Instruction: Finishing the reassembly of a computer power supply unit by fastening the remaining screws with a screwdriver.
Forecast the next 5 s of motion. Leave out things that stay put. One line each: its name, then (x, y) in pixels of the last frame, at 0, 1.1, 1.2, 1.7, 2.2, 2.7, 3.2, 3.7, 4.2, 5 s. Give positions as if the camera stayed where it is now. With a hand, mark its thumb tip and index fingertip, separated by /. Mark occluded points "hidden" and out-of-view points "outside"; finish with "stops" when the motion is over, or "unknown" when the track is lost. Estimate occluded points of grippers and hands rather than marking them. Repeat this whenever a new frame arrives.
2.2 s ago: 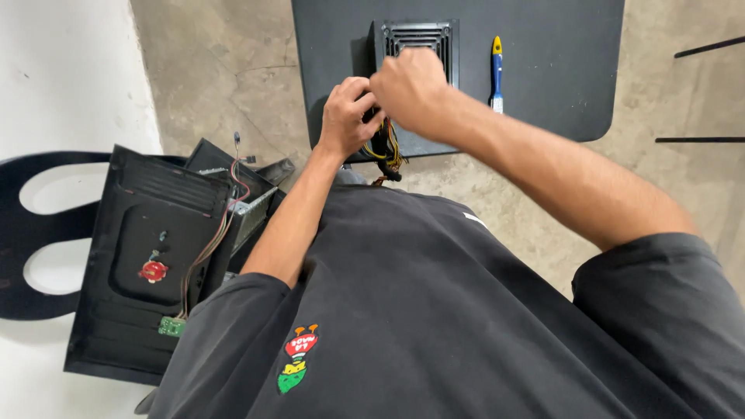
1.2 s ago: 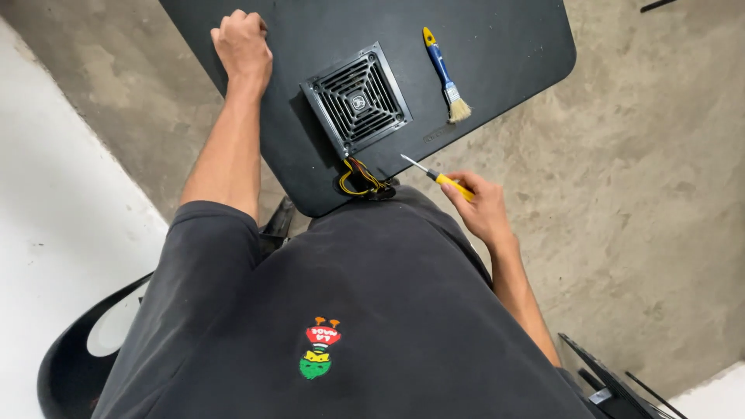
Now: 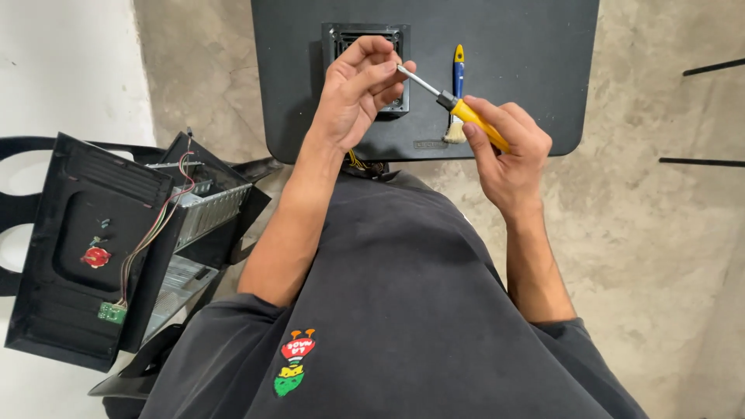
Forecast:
yellow-handled screwdriver: (458, 108) (459, 140) (460, 146) (461, 133) (469, 136) (474, 124) (462, 112) (434, 98) (421, 101) hidden
small screw: (398, 65) (410, 119) (412, 127) (414, 117) (422, 125) hidden hidden hidden hidden hidden
left hand: (393, 64)/(389, 51) (414, 118)/(412, 107) (414, 127)/(415, 117) (415, 116)/(415, 106) (425, 127)/(425, 115) (425, 116)/(436, 108) (421, 110)/(425, 103) (411, 113)/(410, 92) (405, 110)/(405, 92) (409, 114)/(406, 102)
right hand: (467, 118)/(468, 100) (476, 137)/(465, 141) (474, 143)/(467, 151) (476, 129)/(466, 130) (482, 140)/(476, 134) (484, 127)/(480, 119) (471, 114)/(469, 106) (438, 94)/(445, 95) (425, 97)/(433, 92) (428, 95)/(435, 104)

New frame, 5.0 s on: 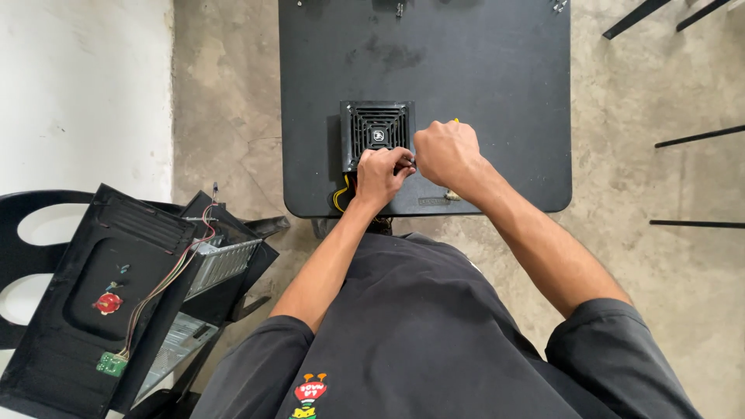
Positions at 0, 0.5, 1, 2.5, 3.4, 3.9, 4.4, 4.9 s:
yellow-handled screwdriver: hidden hidden hidden (477, 208) (463, 198) (461, 196) (462, 187) (455, 175)
small screw: hidden hidden hidden hidden (423, 193) (418, 192) (422, 187) (416, 172)
left hand: (412, 171)/(410, 159) (413, 167)/(410, 166) (421, 172)/(412, 163) (421, 200)/(420, 197) (420, 190)/(427, 190) (418, 192)/(420, 192) (419, 184)/(421, 187) (413, 170)/(417, 170)
right hand: (429, 153)/(436, 161) (417, 156)/(418, 150) (410, 154)/(417, 148) (487, 205)/(485, 206) (474, 192)/(474, 194) (472, 190)/(471, 192) (473, 181)/(474, 180) (465, 167)/(464, 170)

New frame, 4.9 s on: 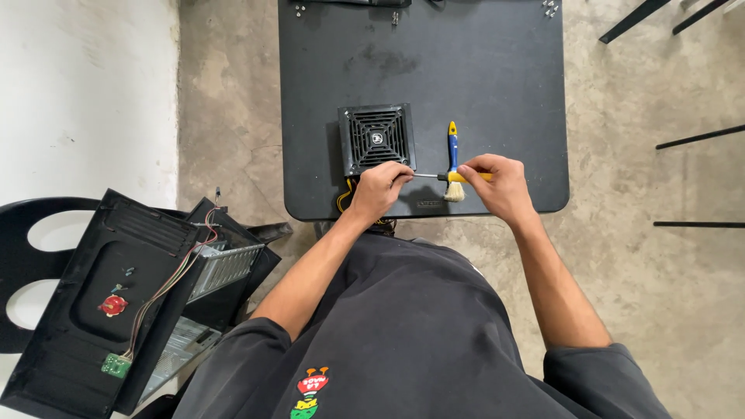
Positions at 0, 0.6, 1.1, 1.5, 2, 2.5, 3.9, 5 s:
yellow-handled screwdriver: (452, 177) (455, 164) (435, 158) (427, 160) (424, 161) (436, 161) (429, 160) (424, 152)
left hand: (411, 173)/(414, 173) (419, 163)/(422, 148) (417, 163)/(418, 145) (418, 167)/(420, 151) (418, 172)/(418, 156) (419, 169)/(418, 155) (417, 171)/(415, 152) (417, 162)/(414, 165)
right hand: (461, 169)/(460, 171) (464, 151)/(465, 158) (437, 148)/(441, 150) (430, 152)/(436, 153) (427, 152)/(434, 154) (439, 154)/(445, 156) (433, 151)/(438, 154) (435, 151)/(434, 141)

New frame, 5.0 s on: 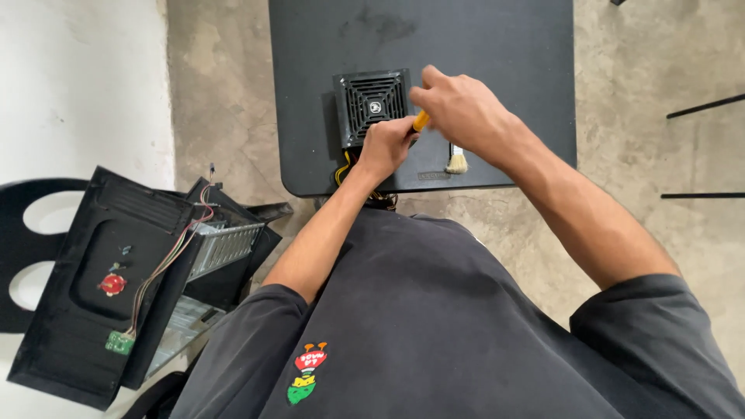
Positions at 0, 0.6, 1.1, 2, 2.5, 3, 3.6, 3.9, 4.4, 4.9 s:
left hand: (414, 133)/(411, 136) (425, 133)/(423, 96) (425, 128)/(427, 120) (449, 143)/(437, 111) (424, 128)/(420, 133) (429, 124)/(404, 128) (417, 131)/(415, 133) (395, 146)/(381, 75) (380, 145)/(369, 81) (385, 156)/(367, 101)
right hand: (433, 119)/(431, 109) (410, 123)/(435, 123) (416, 136)/(406, 91) (423, 114)/(447, 121) (428, 133)/(428, 116) (419, 116)/(435, 105) (436, 116)/(433, 124) (421, 112)/(430, 122) (411, 109)/(415, 120) (422, 126)/(434, 123)

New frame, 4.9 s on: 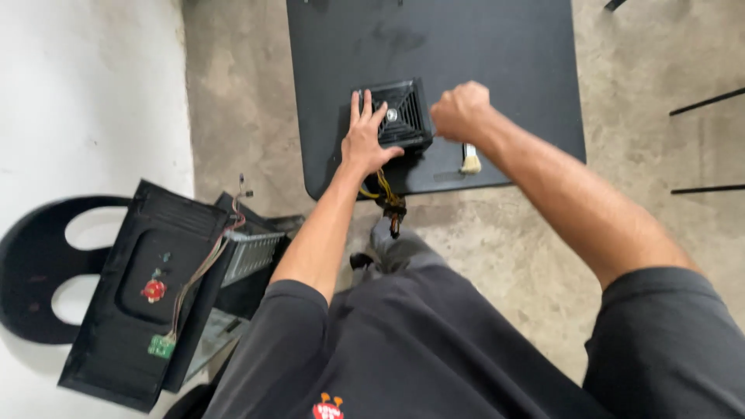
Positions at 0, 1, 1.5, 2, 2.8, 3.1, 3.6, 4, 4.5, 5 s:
black power supply unit: (392, 115) (392, 119) (389, 116) (381, 115) (381, 111) (355, 90) (325, 68) (302, 49) (280, 36) (294, 53)
yellow-handled screwdriver: hidden (443, 132) (414, 122) (420, 115) (437, 193) (411, 164) (370, 144) (347, 119) (334, 95) (339, 109)
left hand: (403, 157)/(385, 106) (404, 156)/(386, 107) (401, 151)/(382, 110) (384, 155)/(344, 136) (357, 154)/(342, 129) (330, 136)/(325, 120) (294, 101)/(292, 83) (267, 75)/(267, 46) (274, 94)/(241, 45) (261, 105)/(255, 82)
right hand: (437, 127)/(449, 123) (424, 144)/(429, 148) (428, 145)/(429, 143) (428, 151)/(423, 145) (404, 159)/(420, 122) (382, 113)/(392, 102) (346, 84)/(358, 98) (310, 69)/(331, 82) (292, 53)/(321, 55) (304, 85)/(329, 57)

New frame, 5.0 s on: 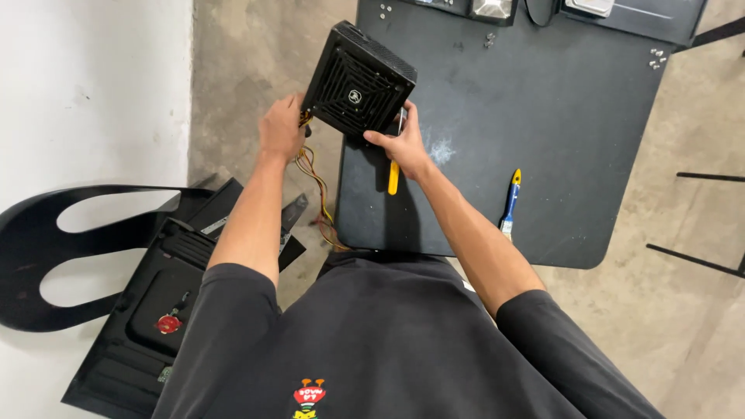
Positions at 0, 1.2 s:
black power supply unit: (359, 86) (389, 38)
yellow-handled screwdriver: (395, 166) (436, 114)
left hand: (304, 126)/(305, 100) (368, 71)/(341, 16)
right hand: (365, 135)/(397, 102) (402, 85)/(436, 22)

